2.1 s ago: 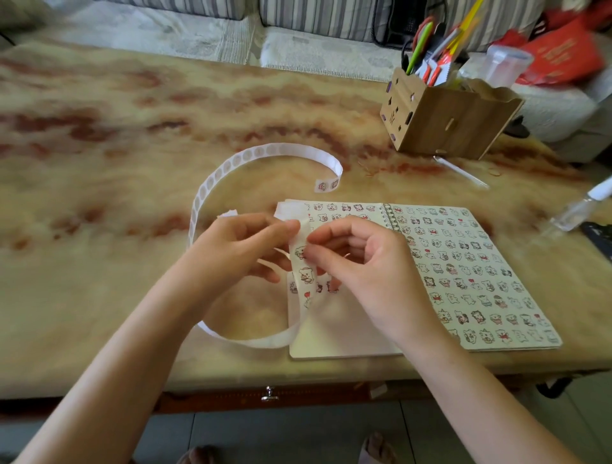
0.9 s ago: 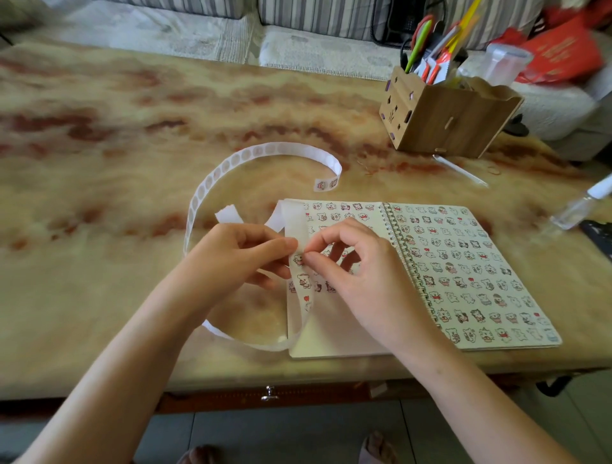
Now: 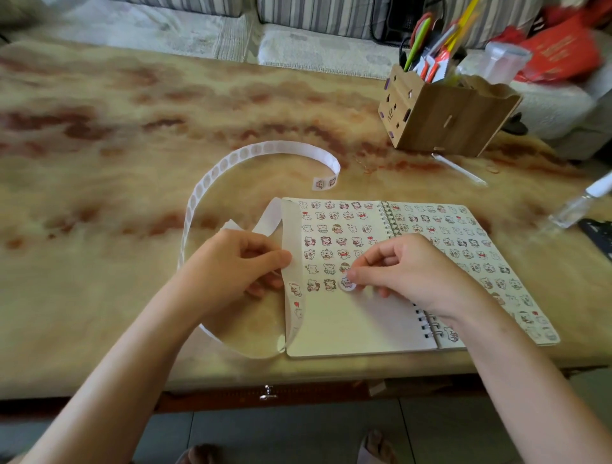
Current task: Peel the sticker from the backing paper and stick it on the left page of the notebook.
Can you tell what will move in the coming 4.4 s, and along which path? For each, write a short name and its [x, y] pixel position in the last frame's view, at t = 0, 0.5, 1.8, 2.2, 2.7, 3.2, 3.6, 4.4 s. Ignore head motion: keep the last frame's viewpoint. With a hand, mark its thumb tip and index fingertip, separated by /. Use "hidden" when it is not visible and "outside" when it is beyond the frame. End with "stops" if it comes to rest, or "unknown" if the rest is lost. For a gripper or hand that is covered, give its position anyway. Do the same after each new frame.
long white sticker backing strip: [291, 256] [291, 257] [291, 257] [291, 257] [291, 256] [300, 229] [306, 233] [303, 239]
round cartoon sticker: [295, 289] [294, 290] [294, 290] [293, 289] [294, 290] [305, 255] [309, 245] [306, 257]
round cartoon sticker with red heart: [297, 310] [297, 311] [297, 311] [296, 310] [296, 311] [308, 280] [311, 270] [305, 280]
left hand: [289, 255]/[293, 265] [289, 254]/[293, 266] [290, 253]/[292, 267] [290, 253]/[292, 266] [290, 253]/[292, 265] [292, 216]/[299, 231] [307, 236]/[310, 245] [305, 237]/[310, 251]
right hand: [342, 276]/[346, 279] [341, 275]/[344, 278] [346, 271]/[353, 262] [343, 278]/[354, 264] [354, 264]/[356, 261] [306, 254]/[312, 234] [313, 243]/[315, 234] [308, 252]/[307, 249]

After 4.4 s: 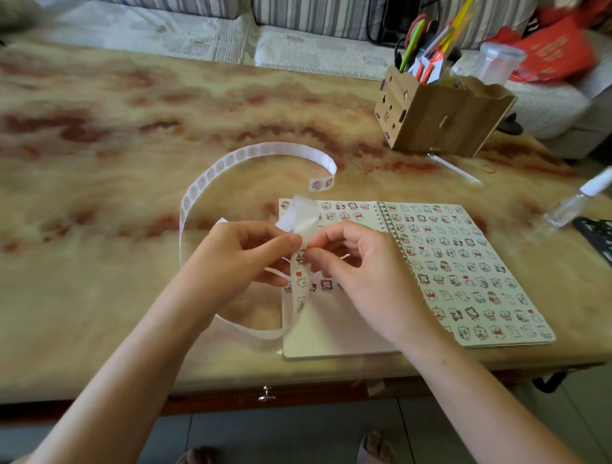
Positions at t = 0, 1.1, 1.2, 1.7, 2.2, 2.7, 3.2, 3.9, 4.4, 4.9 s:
long white sticker backing strip: [299, 240] [299, 258] stops
round cartoon sticker: [302, 257] [362, 284] stops
round cartoon sticker with red heart: [301, 280] [296, 295] [296, 294] [296, 295] [297, 295] [296, 295] [297, 295] [295, 294] [296, 294] [298, 290]
round cartoon sticker: [300, 303] [293, 314] stops
left hand: [301, 238]/[306, 252] [295, 255]/[298, 268] [296, 256]/[299, 268] [296, 255]/[299, 269] [296, 256]/[300, 270] [296, 255]/[297, 269] [296, 256]/[297, 270] [295, 254]/[296, 268] [295, 256]/[296, 270] [297, 249]/[300, 263]
right hand: [304, 253]/[303, 250] [359, 278]/[361, 277] [359, 279]/[362, 279] [359, 279]/[360, 280] [350, 279]/[362, 276] [368, 256]/[374, 259] [347, 272]/[364, 269] [349, 279]/[365, 268] [343, 275]/[365, 266] [365, 261]/[368, 260]

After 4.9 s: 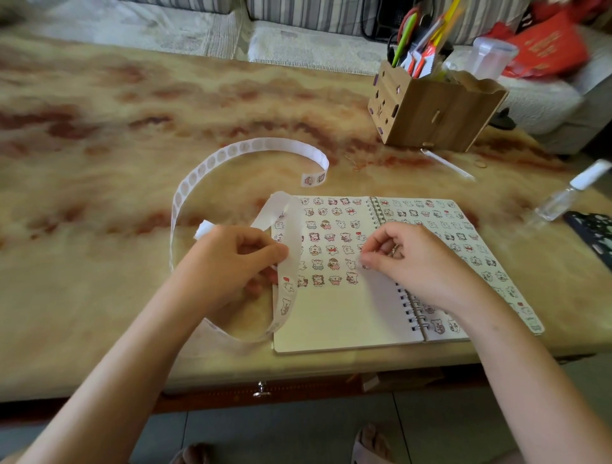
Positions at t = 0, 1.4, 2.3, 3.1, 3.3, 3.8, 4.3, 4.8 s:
long white sticker backing strip: [290, 251] [309, 222] [309, 230] [296, 250] stops
round cartoon sticker with red heart: [289, 285] [314, 236] [319, 244] [372, 277] stops
round cartoon sticker: [285, 306] [315, 259] [318, 266] [303, 284] stops
left hand: [288, 245]/[291, 259] [310, 222]/[315, 234] [305, 226]/[310, 241] [295, 246]/[300, 257] stops
right hand: [357, 256]/[360, 255] [320, 235]/[316, 226] [321, 240]/[326, 244] [366, 266]/[372, 271] [364, 267]/[368, 272] [365, 268]/[368, 272] [358, 270]/[377, 258] [358, 265]/[380, 253]

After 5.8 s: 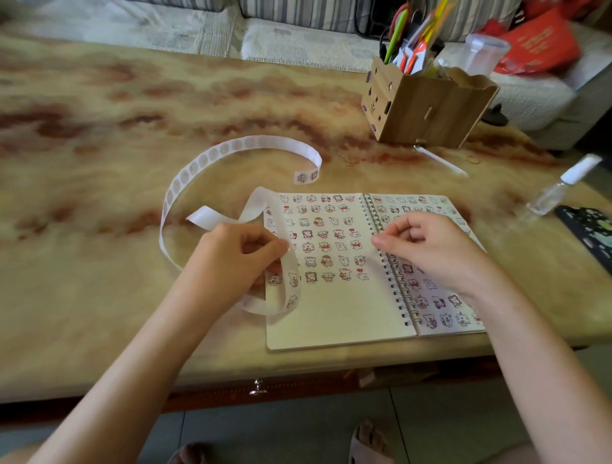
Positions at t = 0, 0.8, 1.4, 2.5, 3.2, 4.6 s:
long white sticker backing strip: [287, 246] [292, 215] [300, 225] [296, 242] [291, 248] [289, 249]
round cartoon sticker: [292, 279] [301, 244] [306, 242] [358, 243] [379, 272] [379, 273]
round cartoon sticker: [291, 301] [301, 281] [310, 263] [303, 277] [297, 281] [295, 280]
left hand: [285, 239]/[290, 254] [281, 204]/[292, 222] [299, 227]/[305, 243] [294, 237]/[299, 249] [289, 243]/[294, 256] [287, 243]/[290, 256]
right hand: [368, 236]/[375, 239] [301, 245]/[309, 231] [307, 240]/[307, 233] [357, 242]/[358, 240] [372, 263]/[378, 266] [373, 264]/[381, 249]

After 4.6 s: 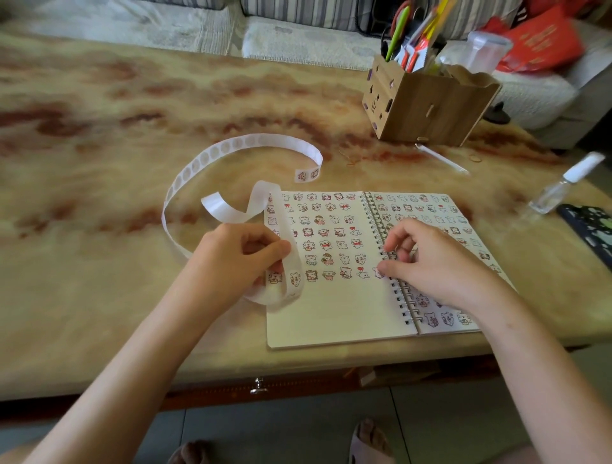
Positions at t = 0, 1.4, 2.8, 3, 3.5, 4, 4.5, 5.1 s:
long white sticker backing strip: [290, 247] [290, 232] [296, 218] [296, 217] [293, 219] [266, 216] [256, 219] [256, 220]
round cartoon sticker: [295, 278] [296, 265] [303, 232] [302, 232] [297, 236] [294, 235] [279, 292] [276, 296]
round cartoon sticker: hidden hidden [302, 253] [302, 253] [297, 258] [272, 248] [261, 248] [263, 249]
left hand: [287, 241]/[291, 254] [286, 226]/[293, 240] [297, 220]/[304, 228] [293, 215]/[301, 229] [288, 216]/[298, 230] [254, 211]/[265, 223] [245, 212]/[253, 223] [246, 213]/[255, 224]
right hand: [373, 262]/[382, 247] [384, 220]/[385, 222] [305, 228]/[302, 222] [303, 229]/[301, 221] [296, 232]/[299, 228] [301, 235]/[302, 234] [277, 286]/[283, 288] [275, 286]/[281, 290]

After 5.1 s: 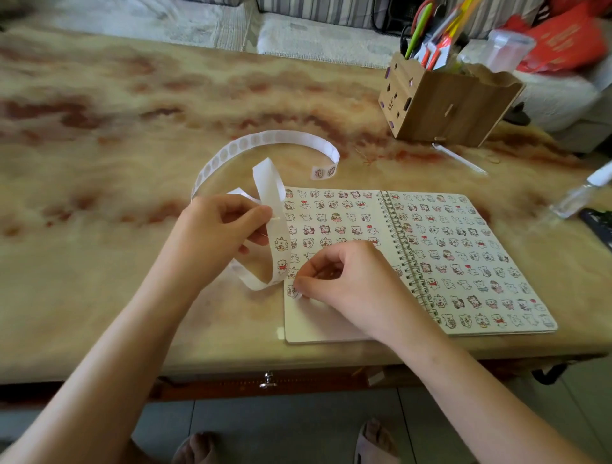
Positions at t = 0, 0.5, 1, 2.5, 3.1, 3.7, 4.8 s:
long white sticker backing strip: [275, 215] [275, 215] [275, 215] [294, 215] [296, 215] [291, 219] [285, 220]
round cartoon sticker: [281, 244] [281, 245] [281, 245] [300, 228] [300, 230] [302, 233] [313, 289]
left hand: [266, 209]/[275, 219] [265, 208]/[273, 220] [264, 208]/[272, 220] [292, 214]/[302, 226] [293, 209]/[300, 227] [283, 216]/[290, 226] [276, 215]/[283, 227]
right hand: [292, 281]/[298, 286] [289, 280]/[301, 269] [284, 284]/[301, 270] [304, 228]/[303, 217] [300, 231]/[303, 221] [306, 239]/[309, 236] [309, 284]/[313, 286]

